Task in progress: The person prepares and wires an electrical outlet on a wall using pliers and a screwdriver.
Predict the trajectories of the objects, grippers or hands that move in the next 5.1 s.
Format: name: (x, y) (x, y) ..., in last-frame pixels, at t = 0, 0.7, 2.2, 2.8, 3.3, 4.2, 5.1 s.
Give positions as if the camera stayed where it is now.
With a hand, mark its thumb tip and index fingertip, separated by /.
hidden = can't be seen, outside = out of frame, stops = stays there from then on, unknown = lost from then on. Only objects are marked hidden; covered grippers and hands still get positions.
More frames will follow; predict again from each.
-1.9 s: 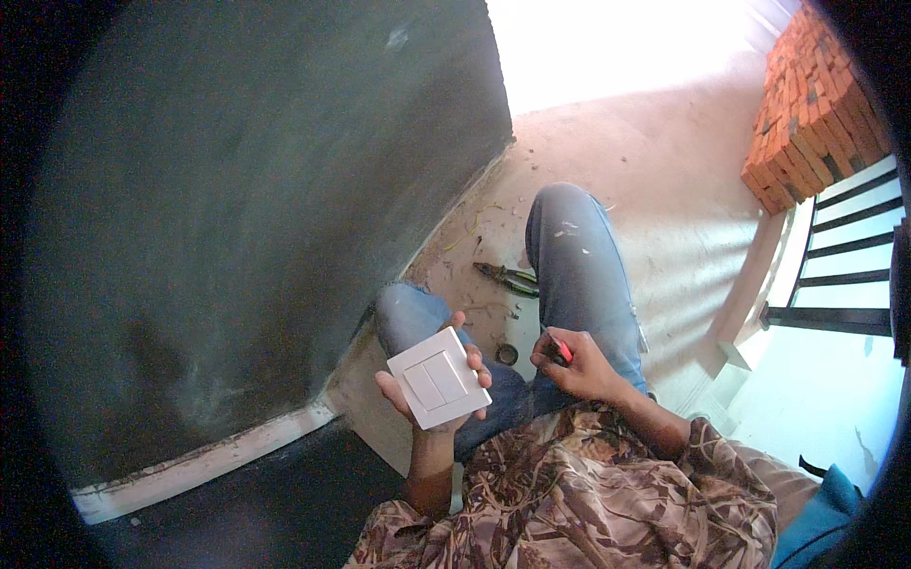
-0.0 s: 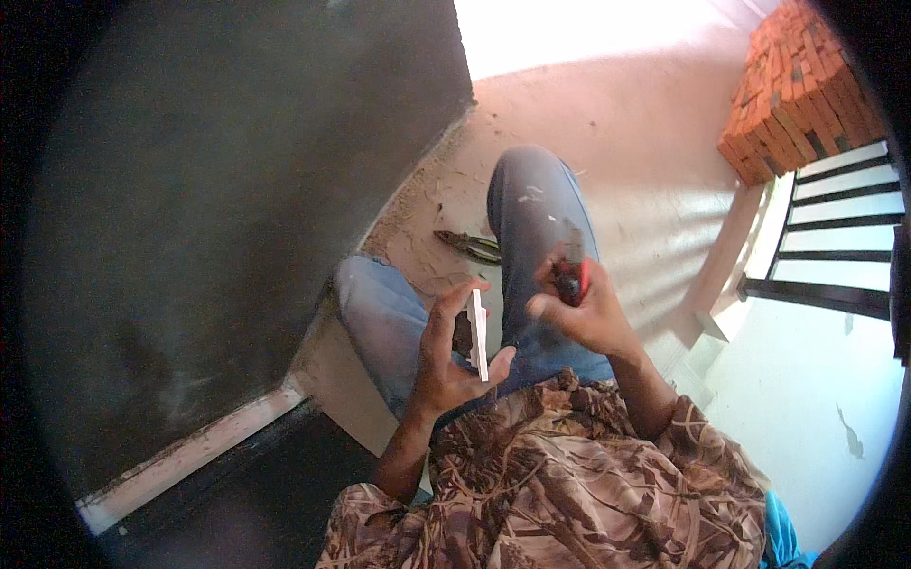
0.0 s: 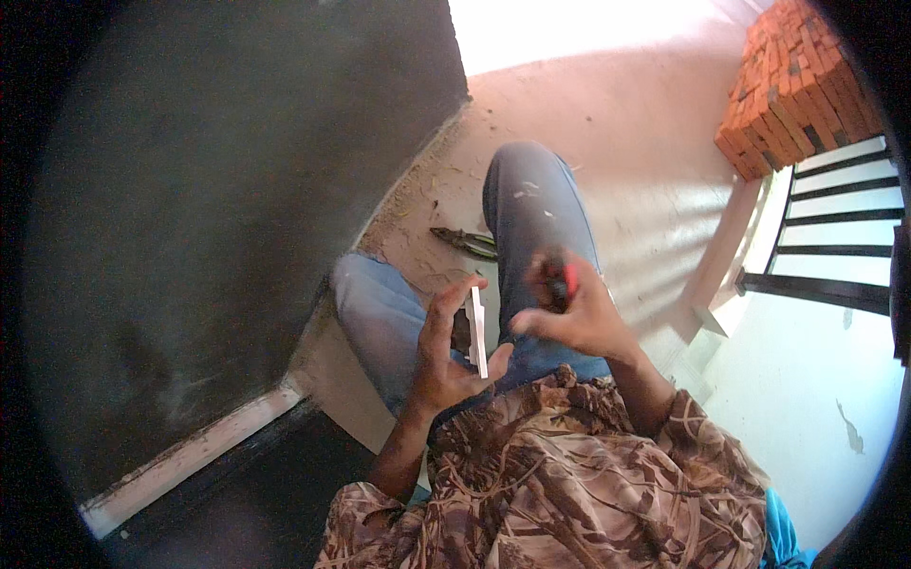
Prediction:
white double wall switch: (471, 331) (524, 345) (525, 359) stops
white switch cover frame: (480, 331) (531, 346) (537, 361) stops
red and black utility knife: (558, 280) (592, 308) (545, 326) (545, 326) (541, 344) (541, 342) (542, 359)
left hand: (504, 349)/(471, 279) (545, 372)/(536, 303) (538, 389)/(534, 322) stops
right hand: (513, 311)/(526, 282) (597, 297)/(593, 310) (550, 319)/(547, 330) (548, 324)/(548, 336) (544, 338)/(548, 347) (542, 336)/(550, 347) (542, 353)/(553, 362)

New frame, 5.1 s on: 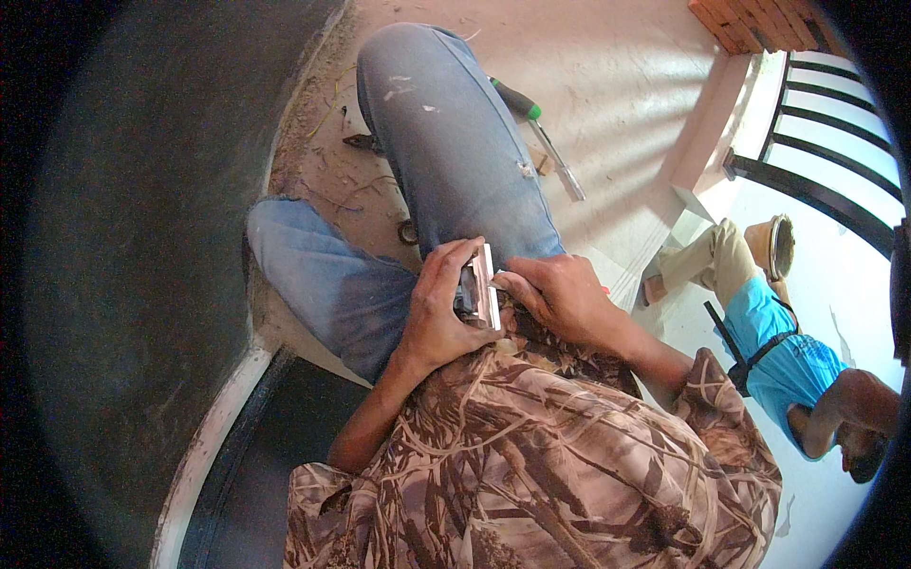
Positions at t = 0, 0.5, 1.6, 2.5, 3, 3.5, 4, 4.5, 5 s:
white double wall switch: (477, 287) (479, 289) (472, 288) (479, 279) (481, 282) (480, 281) (481, 276) (483, 266) (500, 260)
white switch cover frame: (492, 286) (493, 287) (486, 284) (493, 274) (496, 277) (496, 278) (499, 271) (503, 258) (517, 245)
red and black utility knife: (501, 284) (502, 286) hidden hidden hidden (512, 245) (508, 263) (527, 328) (552, 269)
left hand: (499, 318)/(477, 238) (502, 319)/(479, 238) (503, 312)/(473, 239) (507, 312)/(483, 233) (508, 308)/(483, 235) (506, 305)/(480, 234) (510, 308)/(482, 229) (519, 302)/(481, 224) (525, 292)/(476, 213)
right hand: (500, 281)/(517, 284) (504, 279)/(517, 285) (519, 292)/(515, 274) (522, 274)/(514, 257) (506, 251)/(517, 243) (517, 258)/(522, 243) (527, 289)/(502, 263) (541, 352)/(532, 333) (532, 273)/(541, 264)

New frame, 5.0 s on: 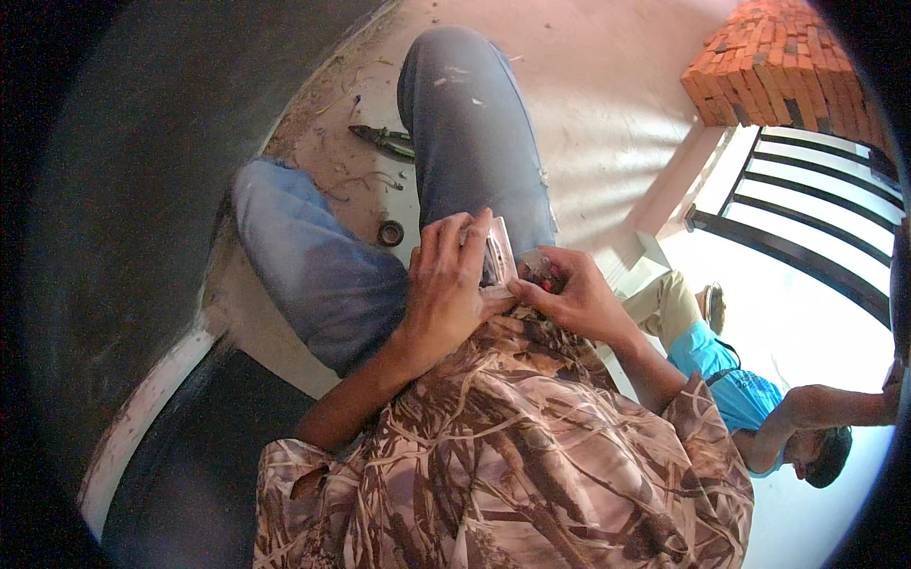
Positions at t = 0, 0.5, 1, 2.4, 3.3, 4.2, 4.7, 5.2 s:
white double wall switch: (495, 260) (474, 236) (333, 220) (317, 211) (236, 286) (242, 271) (243, 247) (199, 249)
white switch cover frame: (507, 253) (489, 231) (344, 213) (325, 184) (354, 201) stops
red and black utility knife: (542, 276) (569, 231) (515, 208) (381, 180) hidden (322, 196) stops
left hand: (512, 296)/(485, 211) (505, 272)/(460, 187) (282, 206)/(318, 171) (262, 217)/(296, 177) (170, 286)/(205, 203) (156, 304)/(211, 205) (170, 274)/(217, 186) (148, 296)/(162, 204)
right hand: (525, 275)/(530, 271) (545, 228)/(547, 225) (485, 222)/(486, 213) (341, 206)/(349, 194) (383, 157)/(384, 152) (183, 86)/(176, 74) (314, 229)/(249, 106) (302, 311)/(247, 261)

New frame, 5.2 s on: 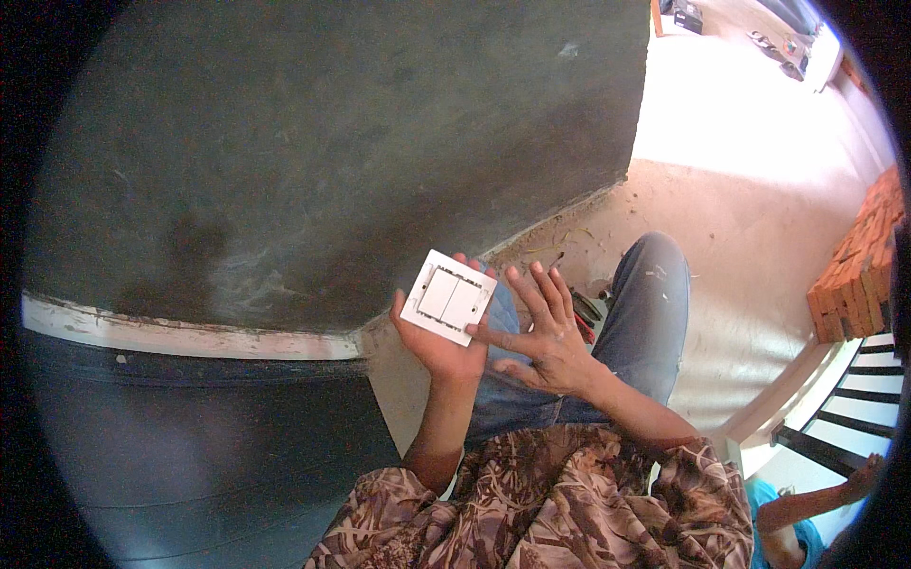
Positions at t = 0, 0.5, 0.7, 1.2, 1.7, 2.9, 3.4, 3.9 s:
white double wall switch: (448, 297) (499, 319) (488, 315) (530, 317) (538, 307) (545, 309) (523, 292) (518, 288)
left hand: (394, 295)/(438, 255) (463, 299)/(495, 281) (475, 311)/(484, 279) (413, 304)/(414, 264) (518, 396)/(515, 356) (545, 337)/(508, 274) (525, 323)/(496, 270) (520, 321)/(486, 264)
right hand: (492, 371)/(480, 324) (478, 240)/(473, 209) (562, 225)/(536, 227) (578, 284)/(511, 272) (589, 278)/(523, 262) (589, 283)/(538, 266) (549, 333)/(543, 311) (544, 330)/(533, 311)

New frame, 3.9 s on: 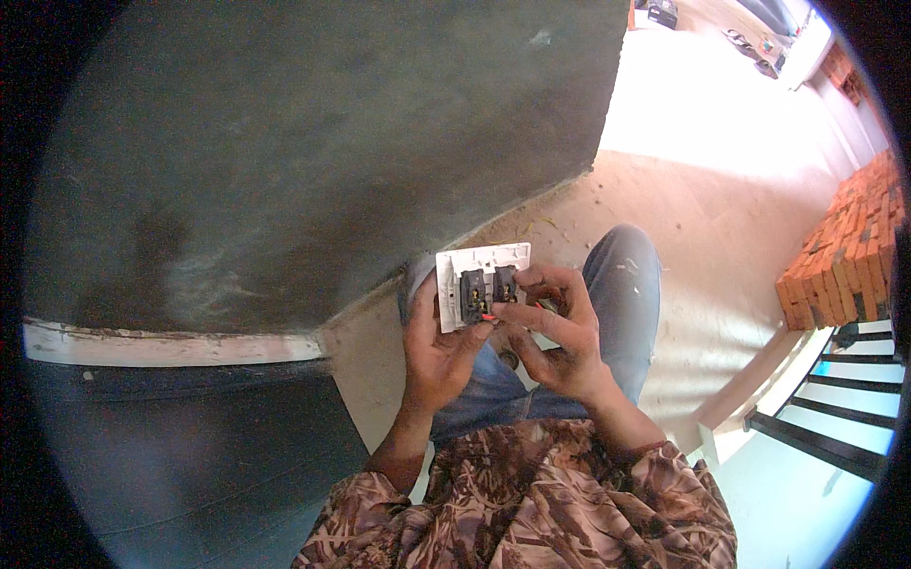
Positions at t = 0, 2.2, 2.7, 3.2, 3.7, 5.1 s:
white double wall switch: (484, 286) (445, 313) (457, 301) (471, 283) (463, 288) (473, 296)
left hand: (487, 321)/(449, 261) (430, 334)/(418, 311) (467, 334)/(434, 296) (480, 317)/(444, 273) (482, 324)/(443, 268) (484, 334)/(454, 266)
right hand: (512, 329)/(500, 311) (582, 366)/(557, 329) (574, 398)/(552, 357) (626, 281)/(625, 193) (513, 289)/(487, 274) (520, 305)/(513, 282)

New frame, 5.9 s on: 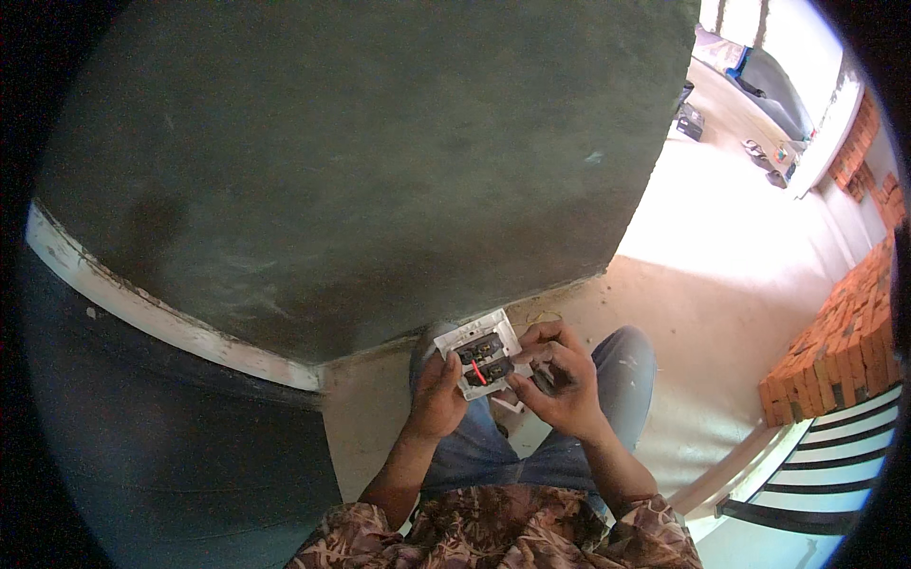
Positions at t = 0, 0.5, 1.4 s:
white double wall switch: (480, 354) (481, 365) (486, 199)
left hand: (451, 355)/(477, 332) (451, 355)/(481, 339) (472, 214)/(505, 198)
right hand: (516, 374)/(520, 358) (511, 369)/(512, 350) (621, 273)/(601, 285)

